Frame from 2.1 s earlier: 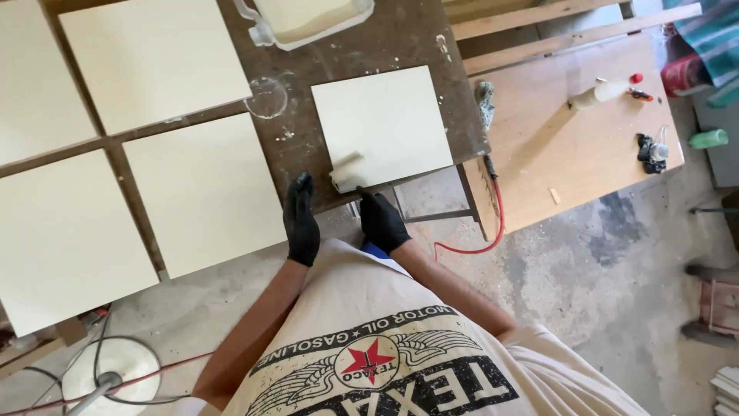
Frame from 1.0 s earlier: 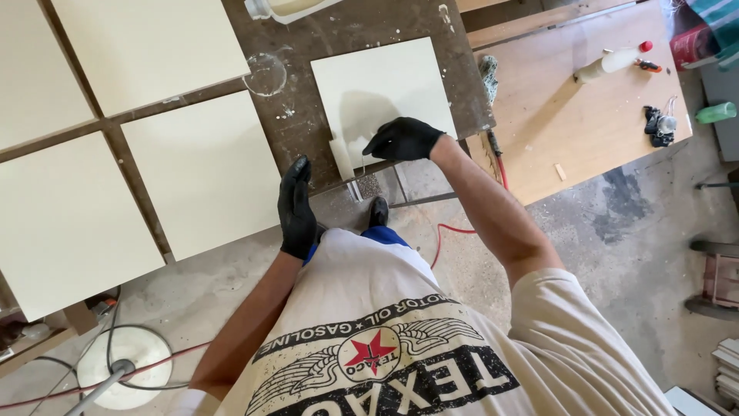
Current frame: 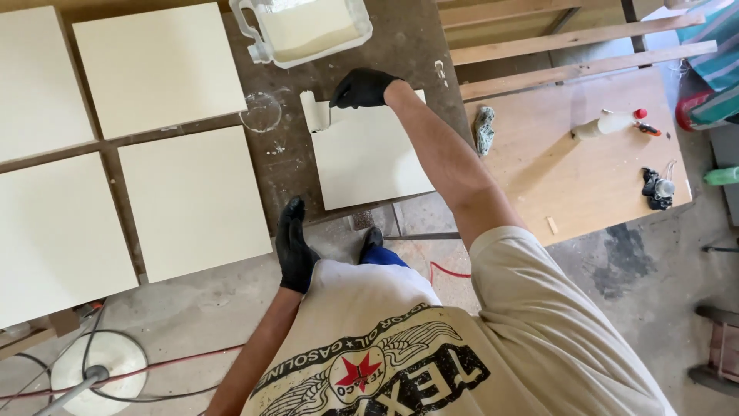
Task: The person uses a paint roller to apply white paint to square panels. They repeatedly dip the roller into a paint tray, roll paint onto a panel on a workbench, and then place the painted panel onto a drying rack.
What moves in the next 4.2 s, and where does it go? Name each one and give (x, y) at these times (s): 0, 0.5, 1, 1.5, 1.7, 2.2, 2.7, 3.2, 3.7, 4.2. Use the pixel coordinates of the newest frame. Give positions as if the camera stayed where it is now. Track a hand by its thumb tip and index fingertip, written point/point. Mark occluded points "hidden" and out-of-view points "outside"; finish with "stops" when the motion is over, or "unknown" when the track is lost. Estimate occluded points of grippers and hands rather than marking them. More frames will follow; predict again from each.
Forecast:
small paint roller: (311, 112) (419, 100) (417, 134) (385, 162) (413, 163) (436, 176) (424, 118) (475, 108) (461, 93) (402, 99)
white square panel: (372, 150) (372, 150) (372, 150) (372, 150) (372, 150) (372, 150) (372, 150) (372, 150) (377, 148) (313, 218)
left hand: (294, 226)/(292, 203) (305, 218)/(298, 196) (294, 205)/(296, 187) (290, 197)/(291, 179) (286, 198)/(286, 181) (289, 193)/(290, 175) (297, 184)/(300, 168) (295, 152)/(300, 146) (306, 138)/(314, 140) (225, 287)/(230, 262)
right hand: (342, 103)/(333, 110) (438, 98)/(442, 97) (446, 140)/(445, 134) (412, 163)/(410, 160) (432, 165)/(423, 161) (465, 180)/(462, 175) (431, 147)/(429, 141) (448, 142)/(453, 135) (440, 131)/(443, 114) (391, 150)/(377, 133)

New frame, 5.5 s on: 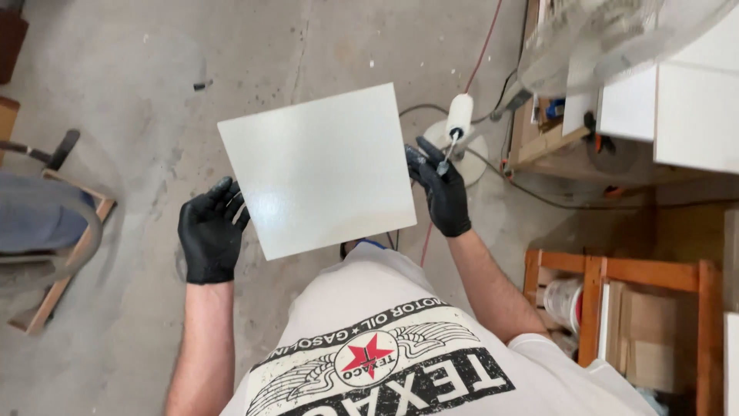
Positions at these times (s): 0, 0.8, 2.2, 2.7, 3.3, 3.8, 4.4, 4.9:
small paint roller: (460, 117) outside outside outside outside outside outside outside
white square panel: (320, 171) outside outside outside outside outside outside outside
left hand: (203, 199)/(226, 180) outside outside outside outside outside outside outside
right hand: (419, 165)/(420, 140) outside outside outside outside outside outside outside

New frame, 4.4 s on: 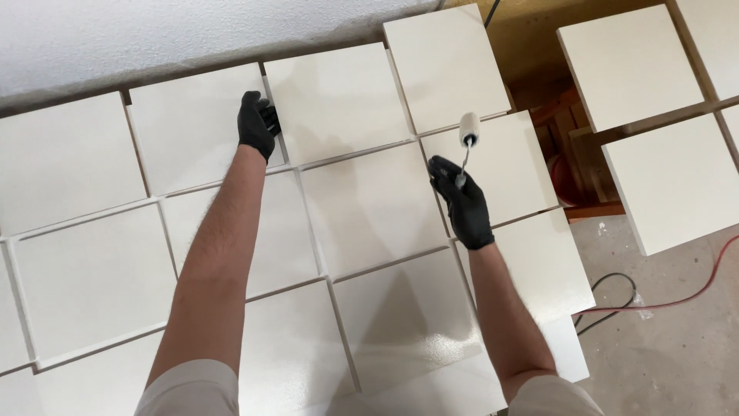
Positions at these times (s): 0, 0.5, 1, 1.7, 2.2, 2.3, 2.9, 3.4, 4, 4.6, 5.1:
small paint roller: (469, 129) (461, 176) (442, 219) (344, 254) (323, 180) (332, 224) (330, 187) (324, 160) (339, 165) (364, 203) (383, 245)
left hand: (257, 90)/(269, 100) (248, 91)/(261, 95) (247, 88)/(258, 92) (248, 349)/(253, 342) outside outside outside outside outside outside outside/(305, 415)
right hand: (449, 171)/(439, 158) (446, 219)/(430, 202) (434, 259)/(416, 246) (358, 293)/(352, 273) (330, 210)/(329, 194) (343, 259)/(339, 243) (337, 217)/(333, 203) (329, 185)/(327, 171) (343, 195)/(342, 181) (368, 231)/(366, 216) (396, 285)/(391, 272)

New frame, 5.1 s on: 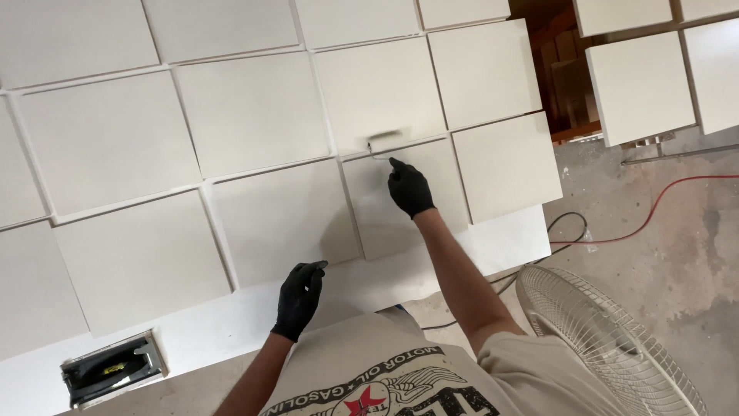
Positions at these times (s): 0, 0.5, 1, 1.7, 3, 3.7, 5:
small paint roller: (387, 141) (376, 81) (380, 48) (390, 50) (414, 40) (417, 48) (437, 118)
left hand: (318, 273)/(323, 265) (329, 235)/(332, 231) (327, 225)/(335, 217) (333, 230)/(337, 223) (341, 230)/(345, 225) (342, 239)/(351, 230) (348, 235)/(350, 233)
right hand: (397, 178)/(392, 168) (384, 106)/(379, 94) (390, 72)/(383, 63) (399, 73)/(393, 62) (419, 65)/(413, 54) (428, 74)/(418, 65) (469, 121)/(456, 121)

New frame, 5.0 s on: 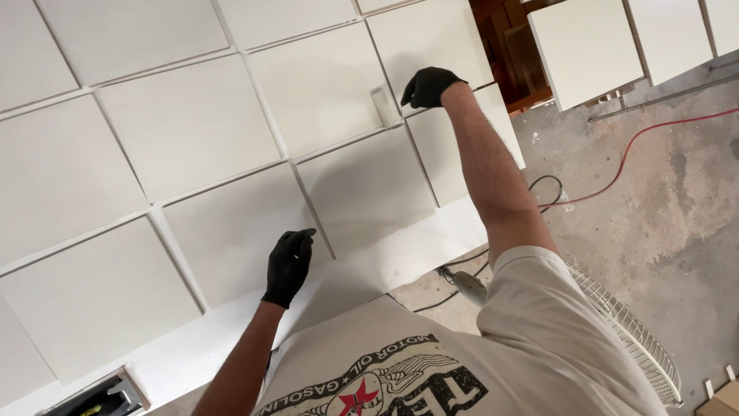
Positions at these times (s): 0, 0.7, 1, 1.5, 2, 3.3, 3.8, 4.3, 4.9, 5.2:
small paint roller: (383, 106) (325, 131) (293, 142) (381, 111) (378, 40) (416, 136) (359, 151) (302, 148) (345, 276) (311, 244)
left hand: (308, 239)/(310, 237) (300, 244)/(303, 243) (298, 251)/(301, 250) (306, 249)/(314, 239) (307, 245)/(315, 235) (299, 263)/(306, 254) (304, 261)/(307, 257) (283, 283)/(287, 278) (259, 314)/(265, 303) (213, 297)/(202, 290)
right hand: (416, 105)/(403, 106) (354, 125)/(345, 126) (316, 136)/(308, 137) (416, 106)/(400, 111) (413, 31)/(399, 34) (449, 127)/(434, 134) (384, 148)/(381, 145) (327, 172)/(321, 162) (342, 301)/(345, 300) (313, 263)/(315, 254)

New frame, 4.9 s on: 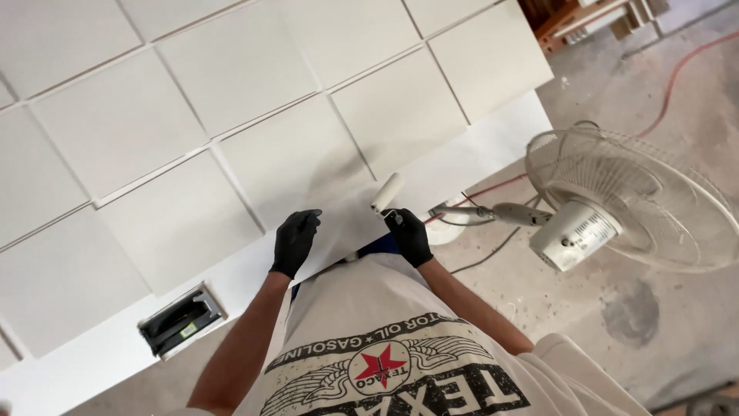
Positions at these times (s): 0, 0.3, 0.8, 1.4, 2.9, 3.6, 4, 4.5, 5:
small paint roller: (387, 193) (353, 159) (332, 154) (357, 114) outside outside outside outside outside
white square panel: (297, 162) (297, 162) (294, 162) (287, 170) outside outside outside outside outside
left hand: (313, 224)/(318, 215) (272, 217)/(262, 214) (277, 211)/(265, 212) (244, 197)/(248, 210) (728, 365)/(695, 353) outside outside outside outside
right hand: (386, 216)/(388, 216) (357, 177)/(358, 169) (346, 173)/(342, 164) (351, 151)/(352, 145) outside outside outside outside outside

